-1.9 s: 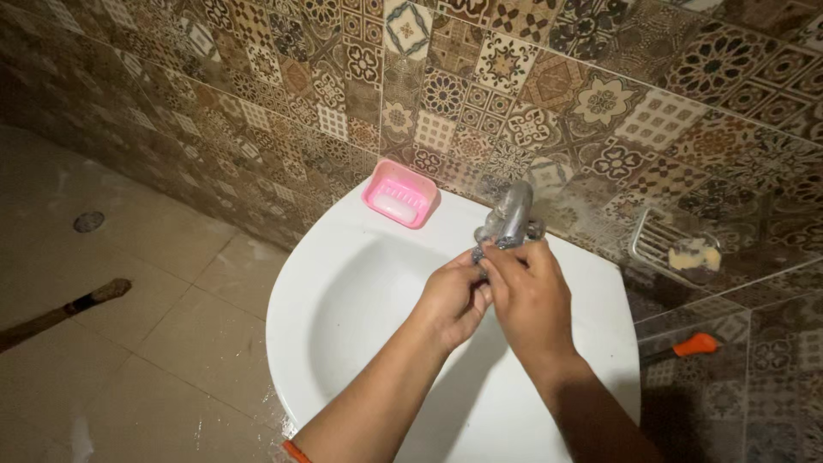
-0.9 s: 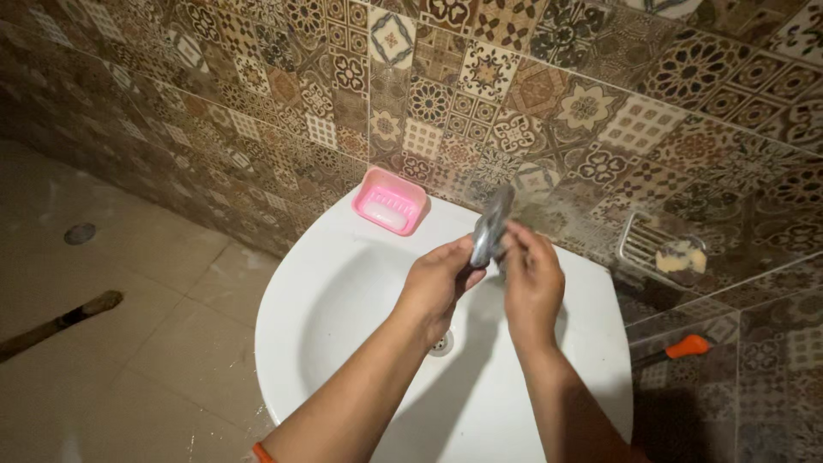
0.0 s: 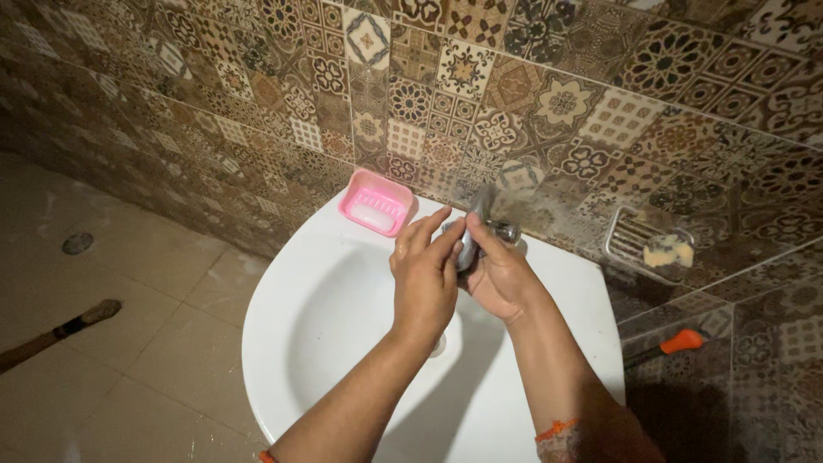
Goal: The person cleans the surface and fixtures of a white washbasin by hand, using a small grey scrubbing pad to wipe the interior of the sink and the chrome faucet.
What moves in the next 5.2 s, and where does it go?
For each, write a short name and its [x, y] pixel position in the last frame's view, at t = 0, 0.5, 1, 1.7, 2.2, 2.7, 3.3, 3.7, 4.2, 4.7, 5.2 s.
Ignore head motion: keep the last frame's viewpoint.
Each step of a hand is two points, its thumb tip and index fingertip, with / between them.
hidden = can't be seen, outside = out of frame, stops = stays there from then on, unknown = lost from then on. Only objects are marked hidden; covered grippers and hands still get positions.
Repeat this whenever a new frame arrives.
small grey scrubbing pad: [471, 257] hidden hidden [500, 232] [500, 229] [496, 241] [476, 266] hidden hidden hidden [472, 282]
left hand: [457, 249]/[466, 223] [465, 246]/[466, 217] [464, 242]/[467, 216] [480, 253]/[478, 215] [479, 252]/[482, 210] [479, 261]/[481, 219] [413, 231]/[482, 245] [404, 226]/[481, 241] [401, 222]/[467, 228] [405, 221]/[464, 229] [461, 261]/[472, 252]
right hand: [478, 217]/[459, 221] [480, 204]/[467, 236] [494, 210]/[481, 213] [516, 212]/[494, 203] [493, 198]/[476, 193] [510, 241]/[505, 231] [469, 246]/[466, 221] [474, 256]/[460, 234] [484, 256]/[457, 240] [499, 289]/[463, 275] [475, 291]/[464, 241]

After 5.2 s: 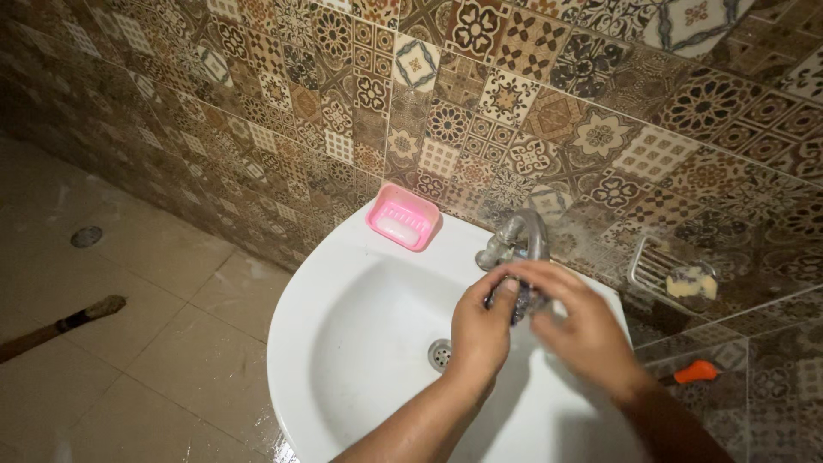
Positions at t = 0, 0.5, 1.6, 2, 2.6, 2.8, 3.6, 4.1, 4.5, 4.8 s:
small grey scrubbing pad: [519, 301] [523, 304] [534, 302] [521, 280] [526, 301] [513, 290] [548, 289] [537, 324] [528, 352] [583, 309]
left hand: [508, 281]/[514, 273] [514, 284]/[512, 271] [527, 295]/[514, 275] [513, 264]/[515, 257] [507, 288]/[508, 279] [502, 270]/[517, 267] [541, 267]/[518, 247] [541, 253]/[520, 244] [523, 338]/[516, 321] [554, 292]/[520, 252]
right hand: [527, 310]/[519, 261] [537, 237]/[517, 242] [542, 235]/[520, 240] [542, 239]/[511, 236] [541, 240]/[508, 239] [542, 240]/[510, 240] [535, 244]/[516, 253] [577, 247]/[565, 224] [542, 355]/[518, 330] [603, 316]/[589, 308]

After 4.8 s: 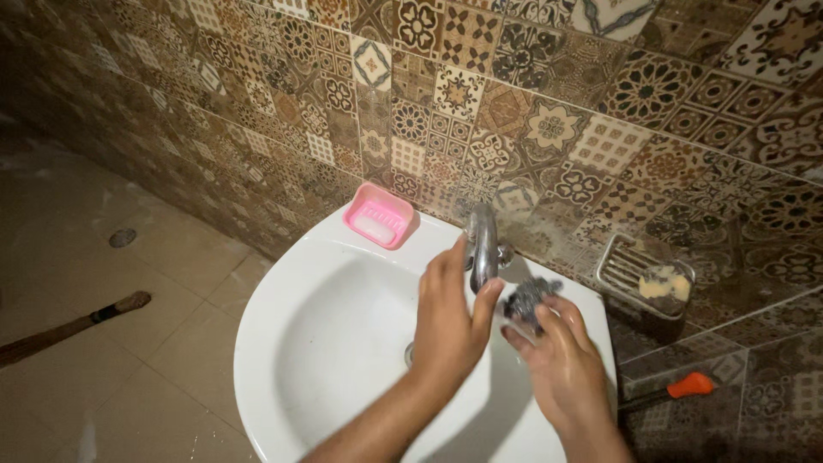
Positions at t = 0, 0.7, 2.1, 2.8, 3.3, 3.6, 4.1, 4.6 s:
small grey scrubbing pad: [529, 302] [488, 241] [489, 246] [501, 215] [495, 226] [494, 217] [492, 224] [491, 214]
left hand: [487, 282]/[456, 241] [461, 258]/[454, 228] stops
right hand: [546, 309]/[537, 301] [483, 245]/[493, 234] [487, 249]/[488, 244] [500, 218]/[507, 211] [493, 225]/[496, 217] [496, 218]/[492, 216] [498, 225]/[487, 222] [498, 219]/[496, 212]

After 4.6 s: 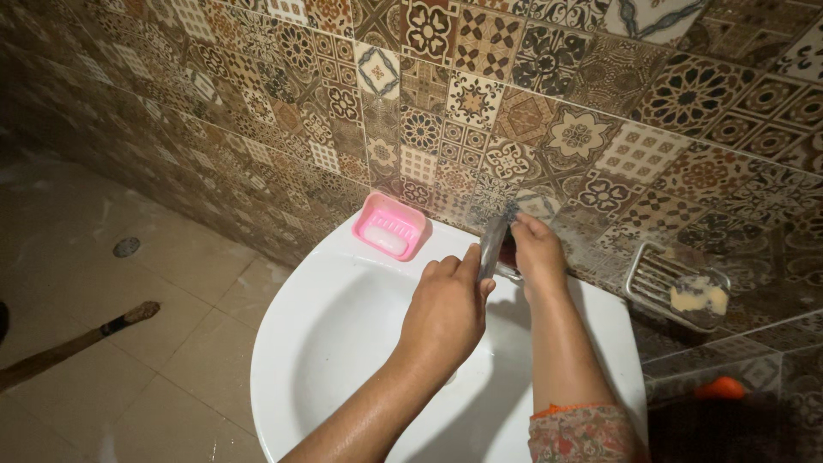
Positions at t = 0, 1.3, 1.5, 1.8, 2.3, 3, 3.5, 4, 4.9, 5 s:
small grey scrubbing pad: [509, 219] [513, 216] [503, 209] [507, 214] [510, 238] [506, 234] [508, 233] [508, 239] [512, 252] [515, 250]
right hand: [517, 224]/[514, 215] [520, 219]/[516, 205] [510, 209]/[508, 202] [514, 220]/[511, 212] [505, 213]/[496, 222] [509, 223]/[493, 220] [514, 225]/[505, 220] [503, 238]/[501, 226] [506, 247]/[508, 245] [504, 238]/[493, 255]

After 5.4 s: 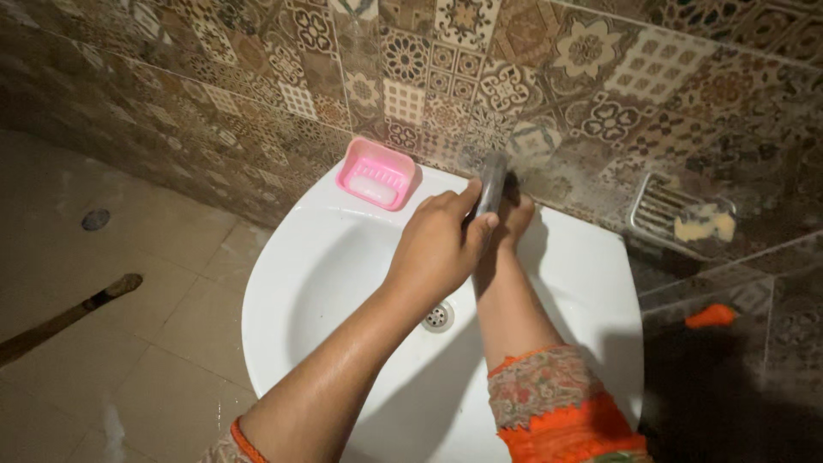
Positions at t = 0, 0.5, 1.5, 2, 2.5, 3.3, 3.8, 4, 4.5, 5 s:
small grey scrubbing pad: [511, 189] [514, 153] [472, 155] [467, 179] [474, 197] hidden hidden hidden hidden hidden
left hand: [490, 222]/[473, 183] [481, 228]/[468, 190] [450, 160]/[463, 145] [470, 179]/[468, 166] [475, 203]/[470, 193] [471, 192]/[476, 203] [473, 191]/[464, 181] [478, 197]/[483, 201] [479, 165]/[488, 160] [479, 207]/[478, 206]
right hand: [501, 179]/[491, 190] [510, 164]/[519, 147] [476, 163]/[479, 130] [525, 150]/[517, 155] [505, 204]/[501, 196] [499, 194]/[500, 189] [499, 195]/[500, 191] [500, 191]/[500, 189] stops

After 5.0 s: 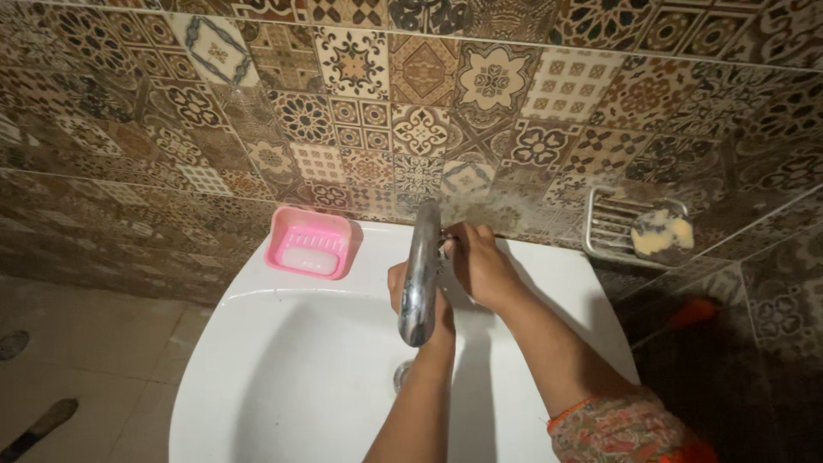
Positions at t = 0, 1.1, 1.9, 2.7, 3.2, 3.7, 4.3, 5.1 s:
small grey scrubbing pad: hidden hidden hidden hidden [447, 209] [450, 234] [449, 226] hidden
left hand: [428, 265]/[427, 262] [419, 251]/[414, 255] [423, 271]/[425, 252] [436, 279]/[427, 246] [419, 297]/[418, 253] [429, 290]/[415, 253] [429, 288]/[429, 258] [436, 290]/[426, 254]
right hand: [448, 241]/[449, 232] [449, 242]/[455, 230] [429, 270]/[432, 256] [441, 245]/[441, 246] [456, 196]/[451, 220] [446, 250]/[453, 226] [453, 214]/[444, 220] [467, 294]/[467, 289]

